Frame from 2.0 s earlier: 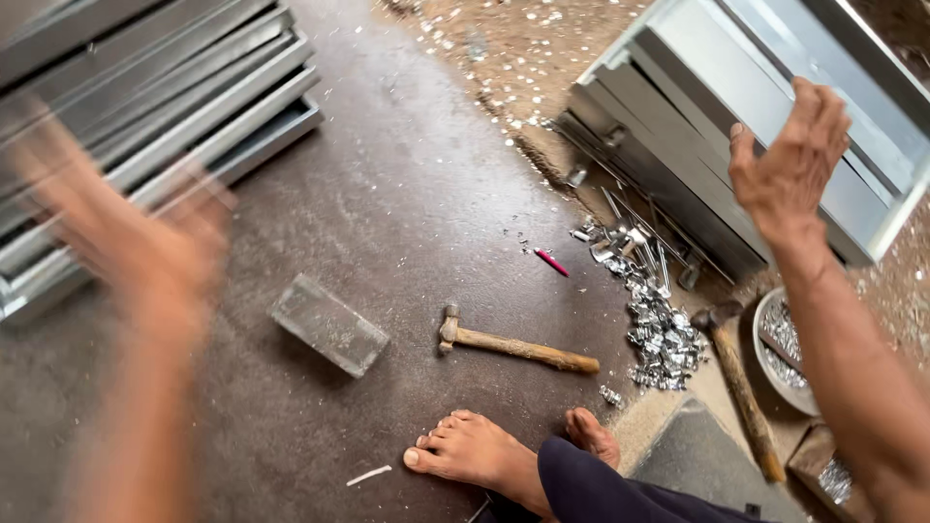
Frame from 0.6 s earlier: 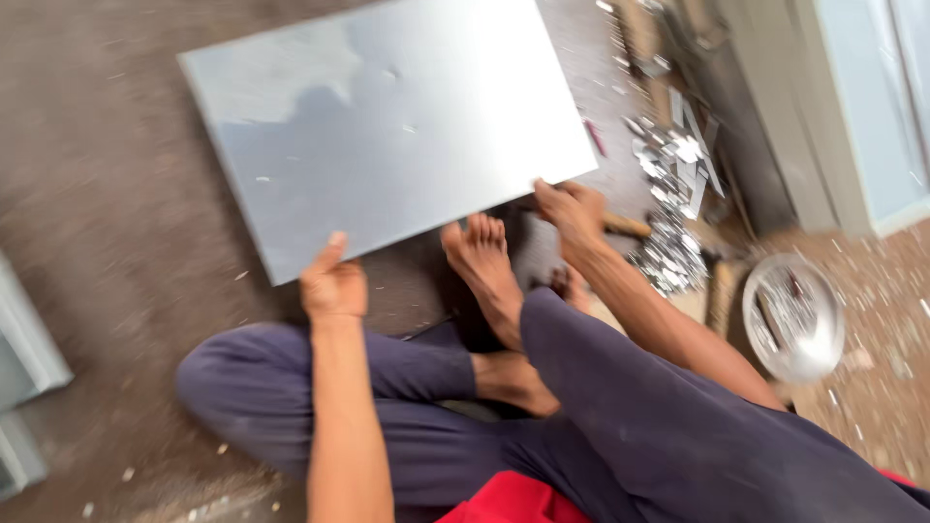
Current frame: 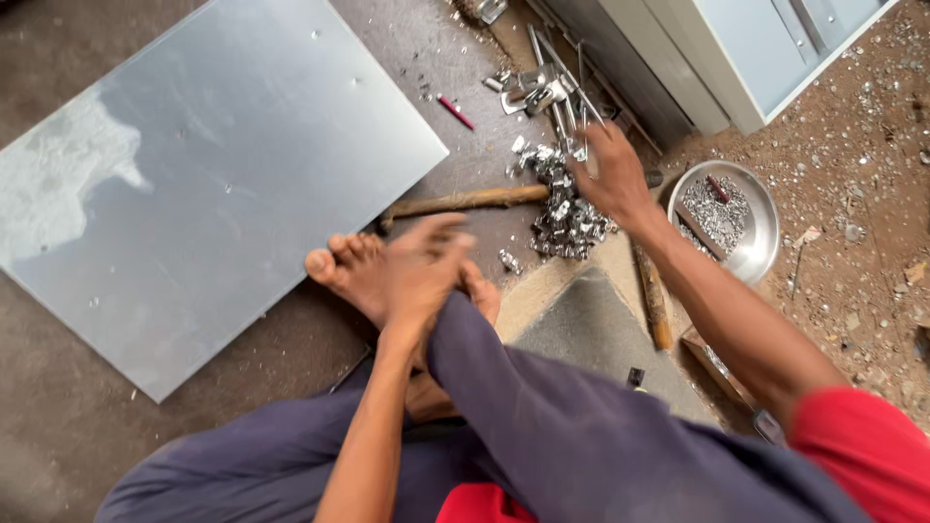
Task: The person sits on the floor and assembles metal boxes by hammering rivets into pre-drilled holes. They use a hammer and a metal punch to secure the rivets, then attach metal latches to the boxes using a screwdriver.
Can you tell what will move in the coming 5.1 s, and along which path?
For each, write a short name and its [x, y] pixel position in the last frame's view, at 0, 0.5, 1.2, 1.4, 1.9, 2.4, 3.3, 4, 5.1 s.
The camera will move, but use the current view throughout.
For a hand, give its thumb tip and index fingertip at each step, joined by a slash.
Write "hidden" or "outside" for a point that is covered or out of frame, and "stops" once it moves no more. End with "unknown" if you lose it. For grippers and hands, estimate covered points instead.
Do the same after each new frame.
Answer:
wooden-handled ball-peen hammer: [458, 202] [446, 208] [505, 201] [533, 212] [539, 223] [560, 214] stops
steel latch bolt with hasp: hidden hidden hidden hidden hidden hidden [539, 106] [355, 144] [367, 248]
small steel saddle bracket: hidden hidden hidden hidden hidden hidden [219, 210] [254, 235] [374, 268]
small steel saddle bracket: hidden hidden hidden hidden hidden hidden [248, 183] [248, 183] [283, 179]
left hand: [460, 245]/[456, 225] [501, 226]/[497, 211] [439, 216]/[437, 204] [457, 202]/[447, 186] [462, 211]/[461, 199] [506, 236]/[498, 235] [215, 211]/[182, 166] [261, 244]/[245, 222] [283, 172]/[291, 157]
right hand: [562, 173]/[562, 142] [514, 155]/[525, 140] [533, 237]/[540, 221] [555, 255]/[553, 225] [565, 264]/[567, 231] [527, 259]/[542, 248] [564, 68]/[555, 85] [375, 192]/[366, 197] [396, 227]/[402, 247]

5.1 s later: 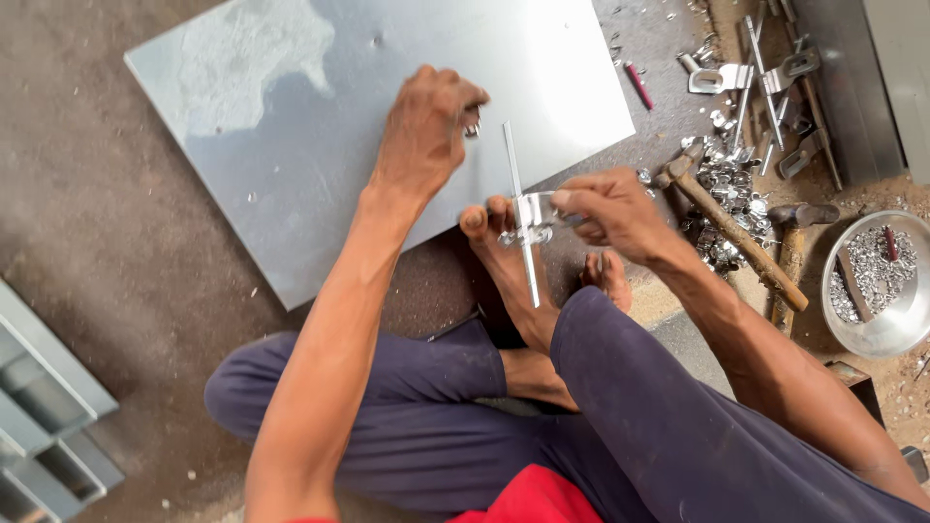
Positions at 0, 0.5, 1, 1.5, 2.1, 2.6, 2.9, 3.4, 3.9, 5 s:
pink marker pen: [638, 84] [638, 84] [638, 84] [638, 84] [638, 84] [638, 84] [638, 84] [658, 35] [483, 193] [459, 96]
steel latch bolt with hasp: [525, 214] [526, 195] [505, 99] [437, 140] [437, 181] [441, 178] stops
small steel saddle bracket: [526, 235] [522, 219] [481, 114] [421, 164] [444, 201] stops
small steel saddle bracket: [471, 119] [523, 152] [518, 74] [446, 111] [417, 154] [420, 139] [408, 122] [411, 118] stops
left hand: [473, 112]/[487, 98] [520, 189]/[548, 164] [422, 135]/[419, 127] [434, 229]/[421, 219] [438, 217]/[430, 203] [421, 135]/[394, 125] [424, 133]/[377, 101] [454, 192]/[403, 103] [458, 185]/[407, 100] [467, 181]/[407, 97]
right hand: [564, 200]/[562, 222] [571, 186]/[555, 203] [548, 126]/[533, 107] [476, 160]/[452, 147] [493, 171]/[456, 162] [493, 184]/[458, 158] [531, 128]/[535, 90] [648, 56]/[653, 27] [490, 197]/[478, 184] [456, 103]/[456, 93]

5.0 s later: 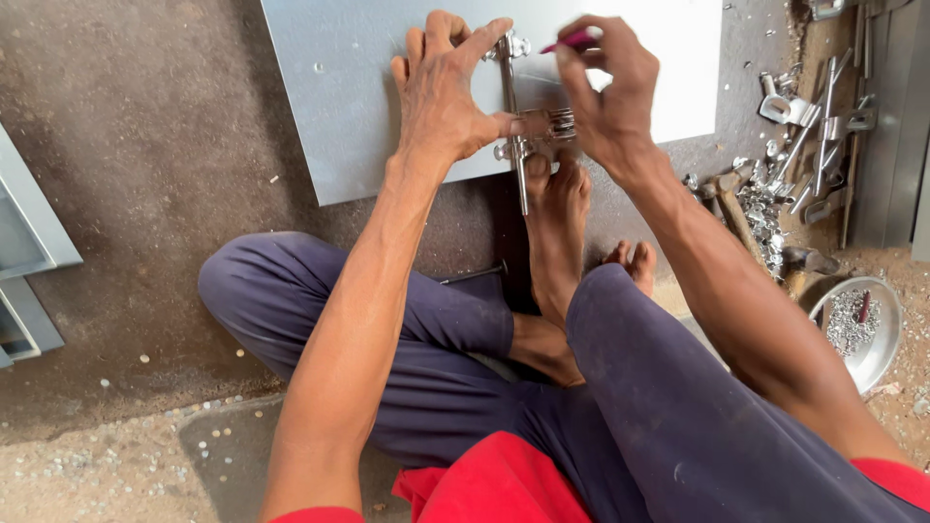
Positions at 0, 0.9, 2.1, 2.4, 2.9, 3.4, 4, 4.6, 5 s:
pink marker pen: [573, 41] [542, 43] [508, 56] [631, 60] [587, 116] [583, 142] [579, 122] [633, 155] [661, 172]
steel latch bolt with hasp: [516, 125] [513, 123] [511, 127] [512, 126] [510, 124] [508, 129] [515, 125] [527, 156] [487, 219]
small steel latch catch: hidden hidden hidden hidden hidden [558, 125] [562, 132] [561, 124] [661, 157]
left hand: [534, 137]/[506, 26] [521, 140]/[506, 27] [522, 135]/[509, 39] [521, 136]/[509, 45] [503, 122]/[492, 62] [553, 148]/[548, 112] [547, 143]/[549, 117] [493, 187]/[517, 136] [508, 224]/[496, 193]
right hand: [563, 49]/[566, 38] [537, 46]/[537, 36] [511, 71]/[506, 49] [624, 68]/[613, 69] [580, 131]/[563, 130] [586, 155]/[589, 136] [576, 125]/[578, 112] [602, 160]/[617, 149] [667, 164]/[672, 163]

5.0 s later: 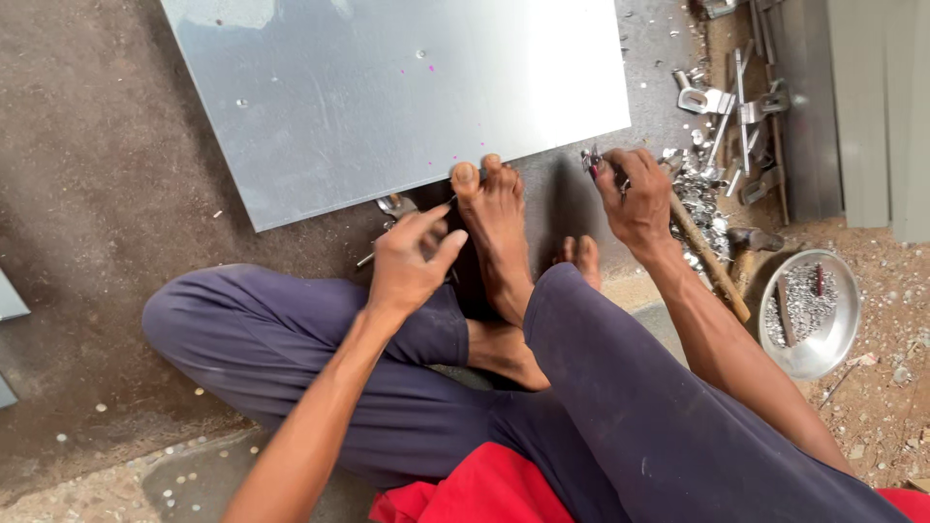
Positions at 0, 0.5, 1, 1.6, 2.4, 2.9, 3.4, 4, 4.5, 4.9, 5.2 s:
galvanized sheet-metal lid: [404, 61] [438, 74] [448, 104] [468, 123] stops
wooden-handled ball-peen hammer: [703, 254] [703, 254] [703, 254] [686, 223] [633, 204] [642, 209] [634, 217] [725, 187] [567, 204] [579, 200] [572, 184]
steel latch bolt with hasp: [407, 225] [397, 248] stops
small steel latch catch: [591, 157] hidden hidden [626, 157] stops
round-headed steel punch: hidden hidden hidden [416, 271] [450, 153] [455, 145] [454, 150] [485, 141] [485, 155] [459, 132] [495, 94]
left hand: [452, 235]/[439, 207] [328, 155]/[351, 165] [376, 200]/[379, 180] [426, 283]/[429, 267] [456, 161]/[455, 147] [458, 154]/[457, 139] [459, 155]/[457, 146] [481, 154]/[472, 122] [481, 158]/[480, 136] [464, 137]/[470, 124] [496, 113]/[506, 100]
right hand: [600, 164]/[606, 162] [640, 74]/[638, 107] [619, 122]/[618, 138] [697, 265]/[723, 253] [655, 275]/[647, 229] [666, 266]/[652, 238] [618, 258]/[608, 225] [715, 264]/[701, 247] [618, 269]/[614, 247] [614, 259]/[609, 232] [593, 239]/[587, 223]

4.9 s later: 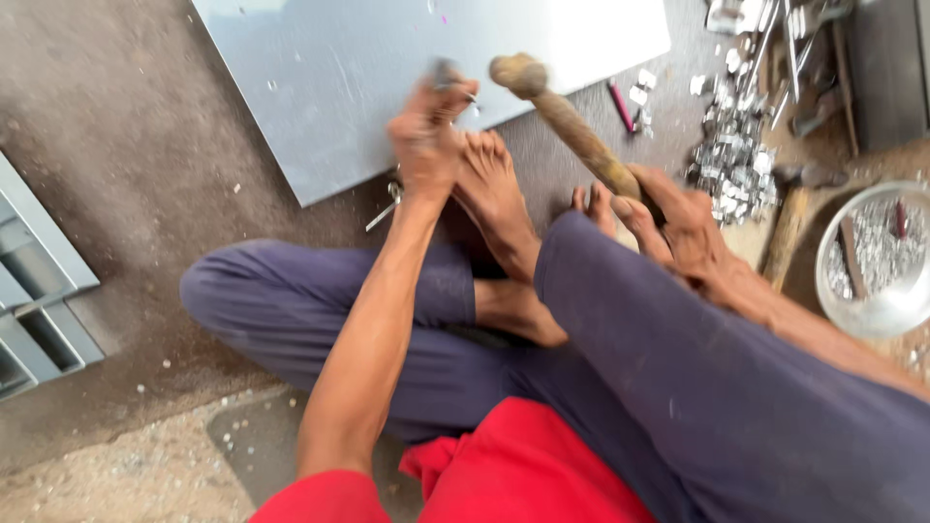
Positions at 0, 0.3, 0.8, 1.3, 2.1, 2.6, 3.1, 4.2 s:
wooden-handled ball-peen hammer: [578, 137] [574, 123] [587, 121] [616, 97] [597, 118] [676, 4] [545, 83] [626, 16]
round-headed steel punch: [443, 77] [478, 30] [487, 36] [486, 36] [511, 70] [208, 79] [290, 26] outside
left hand: [455, 83]/[458, 68] [487, 53]/[495, 36] [492, 62]/[493, 33] [494, 60]/[495, 38] [504, 80]/[504, 65] [251, 81]/[256, 66] [324, 33]/[330, 24] [443, 15]/outside
right hand: [625, 200]/[620, 171] [604, 182]/[598, 165] [646, 205]/[646, 181] [658, 181]/[646, 173] [651, 199]/[646, 194] [641, 65]/[670, 74] [573, 151]/[582, 128] [614, 112]/[629, 135]

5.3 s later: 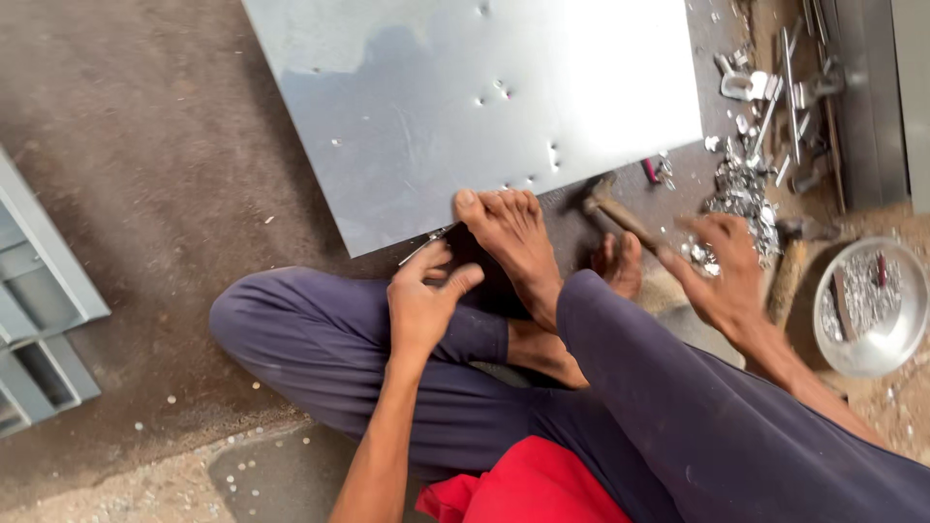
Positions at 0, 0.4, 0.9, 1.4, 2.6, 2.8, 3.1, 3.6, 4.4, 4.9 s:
galvanized sheet-metal lid: [477, 84] [477, 84] [477, 84] [477, 84] [477, 84] [477, 84] [477, 84] [465, 47] [468, 56] [468, 56]
steel latch bolt with hasp: [434, 237] [436, 215] [458, 220] [415, 209] stops
small steel saddle bracket: hidden hidden [425, 232] [367, 249] [502, 178] [513, 187] [502, 181] [337, 110] [490, 129] [490, 129]
left hand: [462, 262]/[439, 245] [459, 238]/[413, 181] [431, 240]/[429, 217] [370, 254]/[367, 208] [498, 202]/[497, 185] [502, 206]/[502, 188] [489, 199]/[491, 182] [338, 131]/[333, 114] [467, 141]/[471, 132] [454, 130]/[464, 128]
right hand: [667, 257]/[684, 227] [664, 162]/[659, 144] [705, 53]/[712, 42] [679, 44]/[679, 39] [535, 173]/[530, 164] [529, 182]/[525, 170] [542, 158]/[547, 126] [616, 60]/[647, 34] [545, 122]/[543, 99] [516, 119]/[512, 104]

